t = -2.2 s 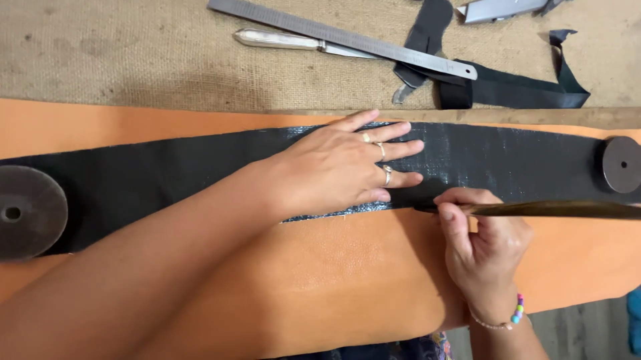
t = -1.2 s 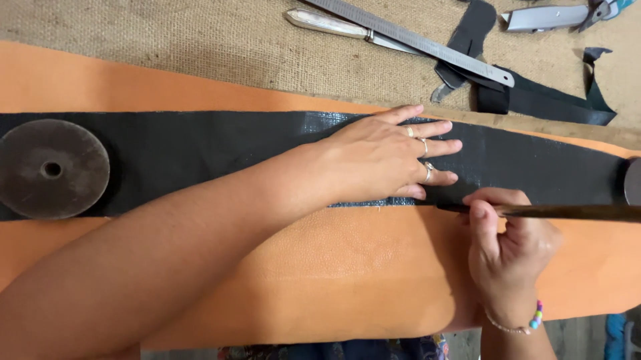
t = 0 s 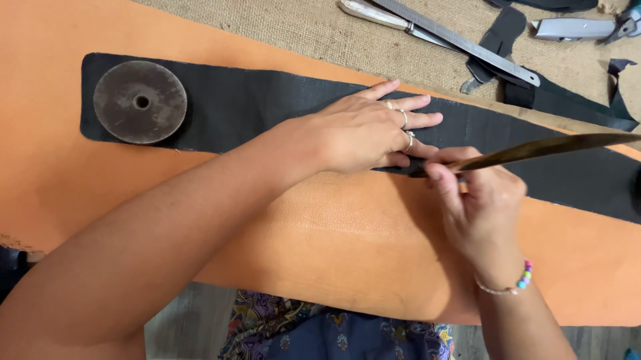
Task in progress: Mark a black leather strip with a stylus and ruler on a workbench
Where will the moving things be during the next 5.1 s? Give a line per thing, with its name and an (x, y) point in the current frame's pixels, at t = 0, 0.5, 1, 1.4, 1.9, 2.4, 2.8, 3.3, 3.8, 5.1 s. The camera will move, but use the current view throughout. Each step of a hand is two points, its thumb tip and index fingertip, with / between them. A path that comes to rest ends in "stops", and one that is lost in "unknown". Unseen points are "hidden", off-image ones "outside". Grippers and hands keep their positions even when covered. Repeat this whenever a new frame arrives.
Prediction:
feather-shaped brass stylus with black tip: (526, 151) (514, 145) (526, 145) (535, 159) (481, 130) (484, 121) (414, 117) (413, 148) (458, 108) (465, 127)
round metal disc weight: (141, 102) (141, 102) (141, 102) (141, 102) (141, 102) (141, 102) (141, 102) (116, 96) stops
left hand: (411, 165)/(447, 157) (416, 167)/(430, 155) (413, 166)/(430, 158) (375, 159)/(403, 144) (332, 153)/(356, 141) (335, 152)/(357, 142) (331, 155)/(356, 139) (262, 147)/(271, 96) (296, 122)/(308, 102) (362, 159)/(371, 129)
right hand: (435, 164)/(435, 170) (424, 163)/(421, 162) (436, 163)/(433, 157) (426, 177)/(430, 180) (380, 173)/(380, 170) (383, 171)/(382, 169) (380, 106)/(371, 103) (360, 121)/(353, 112) (379, 103)/(355, 90) (393, 160)/(383, 155)

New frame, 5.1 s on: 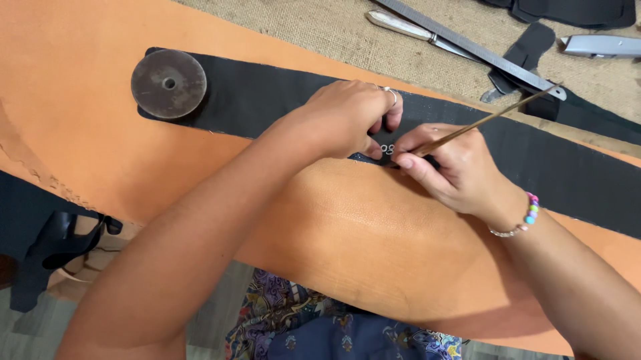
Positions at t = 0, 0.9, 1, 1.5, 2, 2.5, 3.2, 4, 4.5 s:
feather-shaped brass stylus with black tip: (471, 127) (514, 127) (521, 128) (529, 103) (471, 132) (427, 122) (401, 114) (406, 113) (384, 101)
left hand: (376, 158)/(386, 130) (370, 153)/(384, 128) (372, 153)/(384, 129) (368, 151)/(381, 133) (328, 201)/(343, 149) (328, 196)/(333, 144) (327, 196)/(330, 143) (316, 197)/(306, 135) (313, 195)/(299, 130)
right hand: (400, 155)/(392, 151) (444, 162)/(438, 171) (448, 163)/(441, 171) (459, 128)/(454, 115) (404, 157)/(391, 147) (363, 149)/(353, 142) (344, 146)/(338, 140) (343, 154)/(336, 142) (324, 149)/(317, 139)

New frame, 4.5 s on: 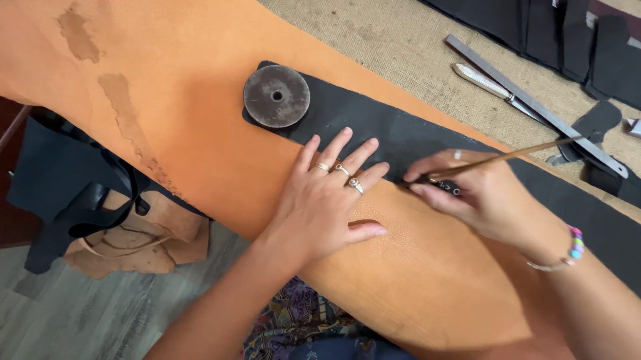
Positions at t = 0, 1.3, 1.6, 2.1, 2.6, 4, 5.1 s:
feather-shaped brass stylus with black tip: (489, 161) (493, 146) (453, 130) (436, 55) (424, 52) (405, 96) (435, 96)
left hand: (384, 230)/(385, 166) (372, 233)/(345, 149) (371, 230)/(343, 148) (365, 224)/(330, 143) (327, 187)/(322, 152) (317, 139)/(346, 109) (317, 138)/(353, 117)
right hand: (415, 192)/(407, 180) (418, 186)/(409, 178) (384, 174)/(382, 168) (363, 121)/(359, 115) (359, 94)/(352, 89) (339, 132)/(335, 135) (383, 142)/(380, 154)

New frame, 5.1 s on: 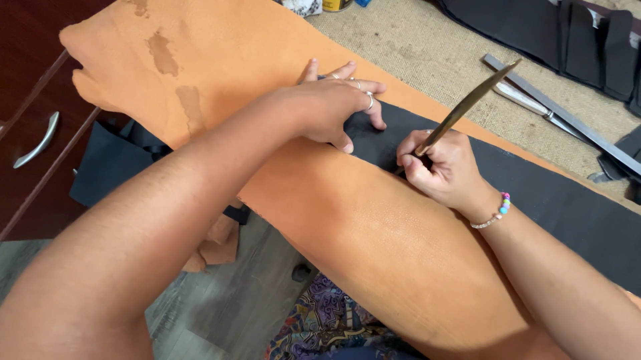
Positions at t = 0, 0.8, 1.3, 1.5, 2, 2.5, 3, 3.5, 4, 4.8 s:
feather-shaped brass stylus with black tip: (458, 113) (383, 95) (329, 95) (323, 95) (324, 99) (326, 91) (326, 89) (341, 91) (354, 88) (365, 94)
left hand: (343, 149)/(378, 131) (284, 130)/(303, 63) (275, 132)/(280, 45) stops
right hand: (405, 155)/(402, 167) (334, 124)/(320, 131) (287, 128)/(294, 137) (283, 127)/(289, 130) (284, 130)/(291, 135) (285, 127)/(292, 133) (288, 126)/(288, 130) (301, 128)/(301, 133) (309, 138)/(308, 133) (320, 140)/(317, 137)

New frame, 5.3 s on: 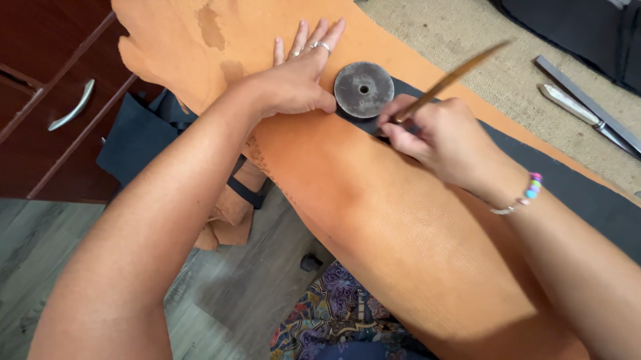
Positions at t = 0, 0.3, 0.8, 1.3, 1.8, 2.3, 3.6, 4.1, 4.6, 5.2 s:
feather-shaped brass stylus with black tip: (442, 85) (450, 85) (470, 93) (558, 82) (541, 105) (545, 97) (405, 37) (405, 37) (407, 40) (430, 38)
left hand: (326, 111)/(341, 21) (327, 111)/(343, 20) (327, 109)/(343, 19) (329, 109)/(347, 25) (372, 127)/(384, 71) (373, 124)/(385, 80) (391, 128)/(380, 76) (391, 128)/(376, 73) (390, 127)/(377, 70) (414, 128)/(416, 89)
right hand: (387, 130)/(380, 125) (392, 132)/(389, 129) (411, 140)/(404, 135) (467, 106)/(454, 106) (480, 108)/(465, 102) (489, 97)/(465, 97) (381, 53)/(394, 80) (383, 50)/(390, 72) (387, 53)/(395, 74) (414, 61)/(403, 65)

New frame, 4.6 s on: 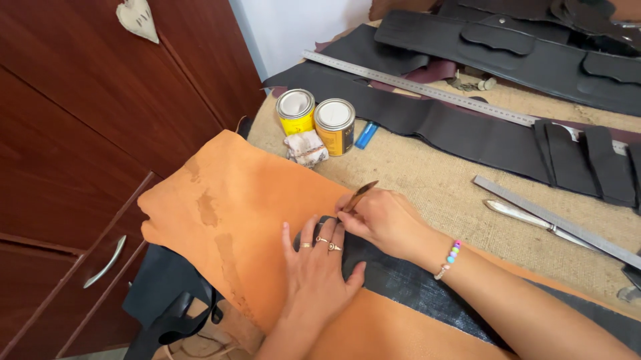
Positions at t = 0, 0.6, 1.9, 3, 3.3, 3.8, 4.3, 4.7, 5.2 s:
feather-shaped brass stylus with black tip: (356, 199) (373, 195) (376, 203) (429, 219) (415, 214) (452, 222) (441, 218) (471, 227) (515, 244)
left hand: (361, 265)/(340, 222) (384, 260)/(374, 231) (392, 273)/(389, 240) (384, 267)/(407, 248) (419, 281)/(428, 254) (427, 302)/(431, 261) (451, 291)/(465, 271) (467, 316)/(469, 273) (465, 314)/(466, 271)
right hand: (341, 213)/(354, 223) (364, 216)/(359, 215) (365, 218)/(371, 225) (409, 232)/(408, 234) (401, 232)/(412, 243) (436, 241)/(452, 254) (426, 238)/(439, 249) (448, 245)/(452, 255) (481, 257)/(472, 254)

